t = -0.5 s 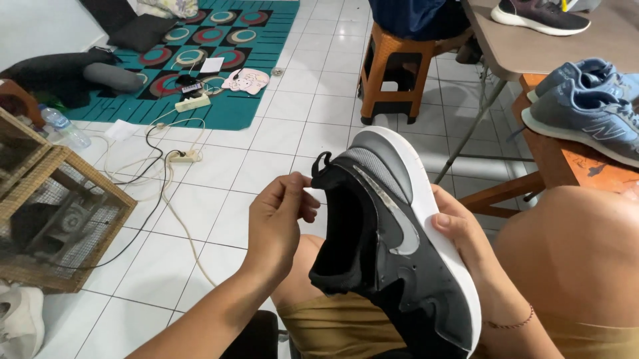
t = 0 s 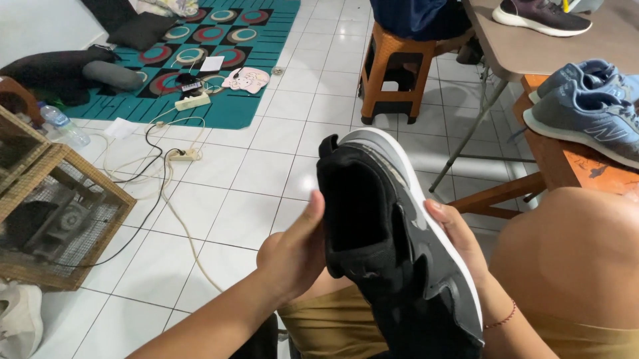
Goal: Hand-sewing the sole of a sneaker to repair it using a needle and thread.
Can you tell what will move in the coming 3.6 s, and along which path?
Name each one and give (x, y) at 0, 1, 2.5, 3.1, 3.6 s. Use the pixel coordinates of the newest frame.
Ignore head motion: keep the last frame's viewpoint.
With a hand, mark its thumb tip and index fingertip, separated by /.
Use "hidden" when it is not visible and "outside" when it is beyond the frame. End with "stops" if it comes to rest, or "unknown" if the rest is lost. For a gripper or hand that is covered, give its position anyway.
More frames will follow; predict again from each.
black and grey sneaker with white sole: (397, 249) (369, 249) (377, 255) (380, 261) (377, 265)
left hand: (312, 189)/(368, 195) (321, 198)/(348, 206) (374, 240)/(363, 215) (385, 258)/(370, 221) (396, 262)/(369, 229)
right hand: (426, 200)/(398, 209) (419, 210)/(421, 203) (415, 214)/(424, 195) (409, 218)/(414, 198) (384, 250)/(406, 206)

